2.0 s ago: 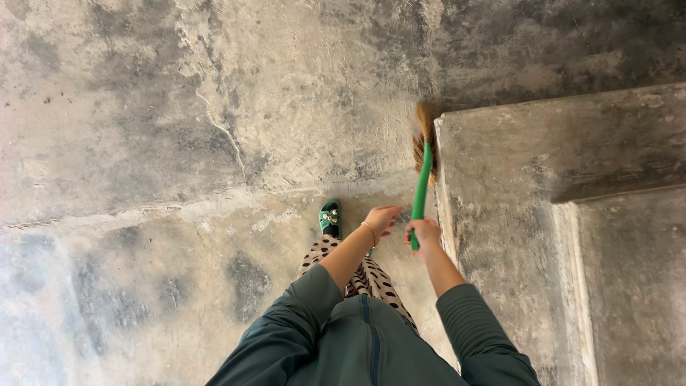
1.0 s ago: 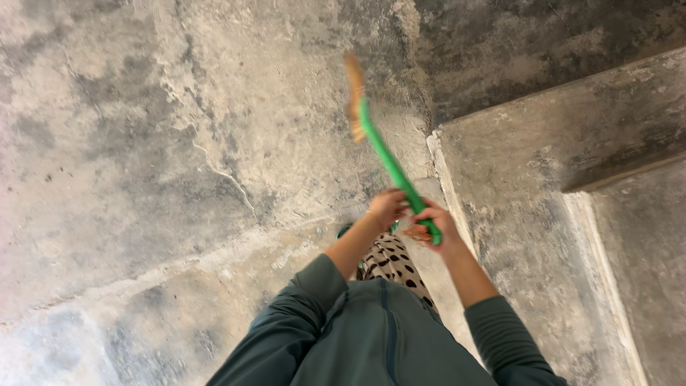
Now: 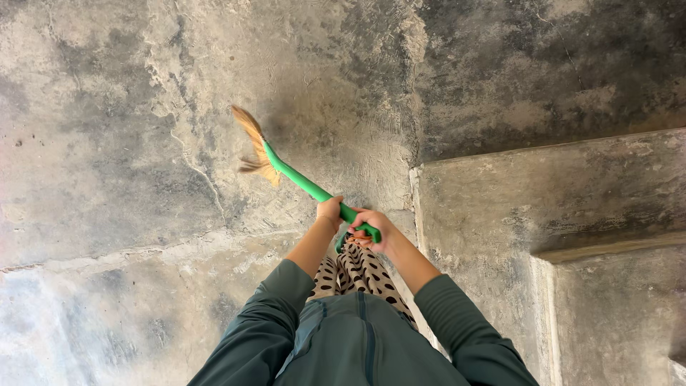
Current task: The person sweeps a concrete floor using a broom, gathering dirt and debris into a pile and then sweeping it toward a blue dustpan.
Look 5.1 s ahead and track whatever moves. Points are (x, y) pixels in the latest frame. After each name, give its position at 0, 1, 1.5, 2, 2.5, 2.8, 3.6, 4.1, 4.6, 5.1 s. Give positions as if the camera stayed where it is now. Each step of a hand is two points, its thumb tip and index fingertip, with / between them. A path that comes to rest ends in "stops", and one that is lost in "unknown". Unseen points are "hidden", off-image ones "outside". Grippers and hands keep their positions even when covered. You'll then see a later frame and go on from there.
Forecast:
straw broom with green handle: (294, 176) (423, 111) (292, 83) (425, 41) outside (345, 13) outside outside outside outside
left hand: (341, 194)/(341, 199) (384, 141)/(384, 142) (339, 112)/(339, 118) (429, 79)/(433, 83) (379, 48)/(380, 56) (370, 45)/(368, 54) outside outside outside outside
right hand: (355, 224)/(345, 213) (404, 160)/(405, 160) (353, 111)/(341, 107) (435, 76)/(433, 80) (428, 46)/(431, 46) (398, 35)/(387, 35) outside outside outside outside

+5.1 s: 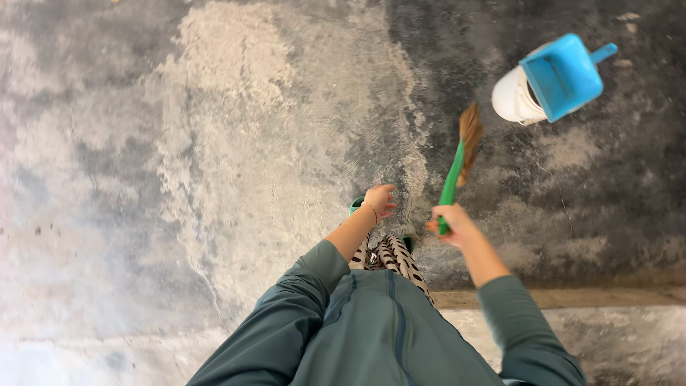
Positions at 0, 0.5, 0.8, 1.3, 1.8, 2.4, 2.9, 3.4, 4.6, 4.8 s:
straw broom with green handle: (457, 169) (292, 172) (322, 148) (495, 101) (374, 64) (489, 17) outside outside outside outside
left hand: (391, 186)/(388, 187) (333, 185)/(320, 185) (358, 165)/(350, 160) (390, 123)/(393, 124) (385, 106)/(385, 112) (489, 48)/(489, 64) outside outside outside outside
right hand: (430, 216)/(435, 210) (346, 210)/(332, 195) (385, 190)/(370, 179) (481, 125)/(481, 129) (406, 107)/(404, 105) (510, 45)/(507, 46) outside outside outside outside

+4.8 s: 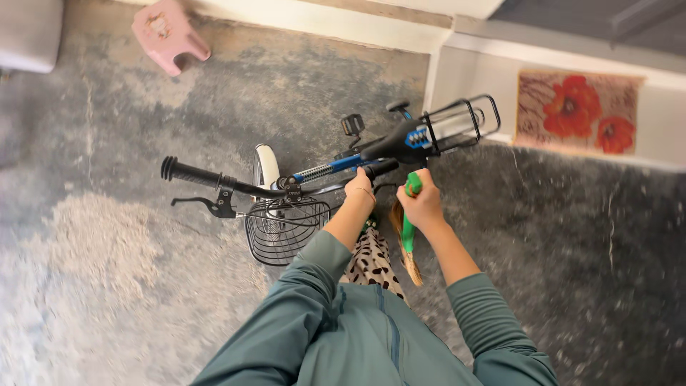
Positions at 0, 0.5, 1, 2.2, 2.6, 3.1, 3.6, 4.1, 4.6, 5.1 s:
straw broom with green handle: (408, 227) (415, 203) (406, 210) (271, 219) (246, 184) (208, 140) (223, 109) (226, 87) (220, 63) (248, 44)
blue child's bicycle with basket: (338, 165) (338, 166) (337, 163) (315, 143) (307, 132) (298, 109) (282, 81) (270, 77) (251, 64) (268, 36)
left hand: (359, 162)/(361, 178) (363, 160)/(358, 196) (352, 215)/(311, 230) (160, 172)/(158, 165) (131, 131)/(121, 118) (118, 30)/(97, 12) outside (138, 33)/(120, 37) (192, 52)/(172, 11) (284, 63)/(280, 57)
right hand: (400, 187)/(410, 182) (391, 171)/(395, 161) (373, 178)/(372, 167) (236, 188)/(233, 170) (207, 152)/(204, 130) (195, 105)/(198, 87) (212, 73)/(217, 57) (234, 45)/(236, 37) (228, 17)/(225, 7) outside

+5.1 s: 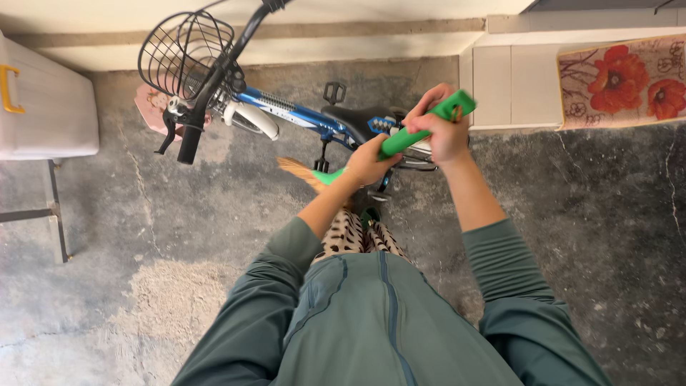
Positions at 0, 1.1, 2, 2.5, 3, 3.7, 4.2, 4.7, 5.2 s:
straw broom with green handle: (375, 154) (344, 125) (323, 196) (298, 259) (225, 270) (204, 347) (160, 311) (148, 219) (120, 301)
left hand: (400, 157)/(391, 148) (366, 131)/(359, 121) (346, 188)/(342, 174) (329, 246)/(325, 235) (253, 292)/(234, 280) (222, 337)/(235, 331) (193, 283)/(203, 279) (149, 290)/(161, 280) (146, 275)/(157, 270)
right hand: (419, 118)/(427, 103) (351, 90)/(357, 83) (342, 182)/(329, 172) (326, 234)/(329, 241) (267, 270)/(270, 269) (229, 350)/(229, 348) (188, 316)/(190, 316) (187, 246)/(186, 243) (142, 279)/(141, 284)

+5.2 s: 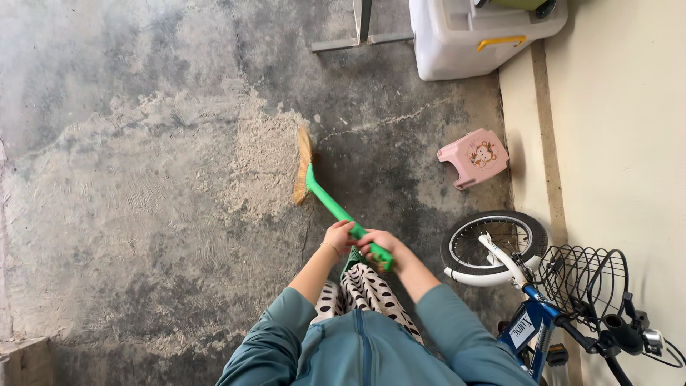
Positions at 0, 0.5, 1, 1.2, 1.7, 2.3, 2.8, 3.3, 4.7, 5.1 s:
straw broom with green handle: (327, 202) (436, 156) (360, 139) (311, 139) (344, 121) (497, 80) (405, 92) (404, 56) (296, 69) (215, 112)
left hand: (352, 222)/(351, 220) (369, 189)/(370, 189) (333, 165)/(335, 167) (335, 164)/(332, 162) (372, 146)/(367, 143) (392, 113)/(393, 118) (393, 120)/(391, 125) (391, 104)/(392, 109) (295, 104)/(302, 108) (252, 149)/(259, 152)
right hand: (360, 242)/(351, 234) (437, 198)/(437, 196) (346, 186)/(350, 183) (322, 177)/(322, 173) (364, 153)/(361, 149) (490, 106)/(490, 105) (401, 131)/(403, 132) (434, 91)/(430, 90) (314, 98)/(318, 99) (241, 118)/(244, 119)

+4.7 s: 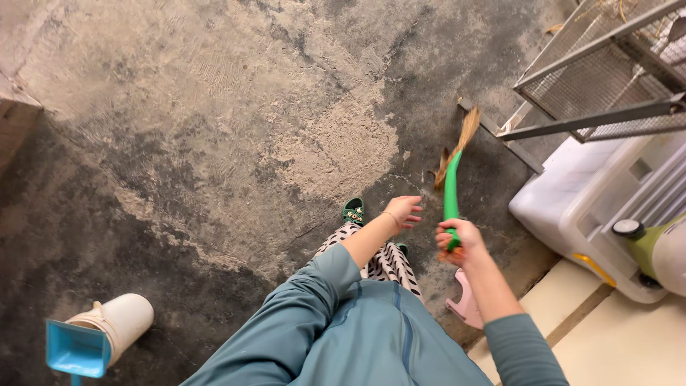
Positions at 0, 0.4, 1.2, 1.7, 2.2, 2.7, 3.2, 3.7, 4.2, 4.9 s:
straw broom with green handle: (451, 184) (356, 152) (293, 201) (368, 70) (307, 154) (342, 140) (318, 92) (265, 213) (227, 93) (192, 198)
left hand: (419, 198)/(418, 199) (348, 186)/(349, 187) (336, 180)/(345, 185) (375, 129)/(378, 132) (352, 146)/(354, 155) (376, 129)/(381, 135) (337, 138)/(348, 140) (292, 181)/(300, 182) (268, 115)/(271, 110) (226, 175)/(240, 173)
right hand: (440, 221)/(442, 227) (371, 179)/(373, 183) (354, 191)/(347, 193) (400, 113)/(397, 107) (390, 158)/(370, 153) (390, 138)/(391, 137) (371, 146)/(362, 126) (303, 177)/(304, 180) (265, 128)/(263, 116) (213, 166)/(214, 174)

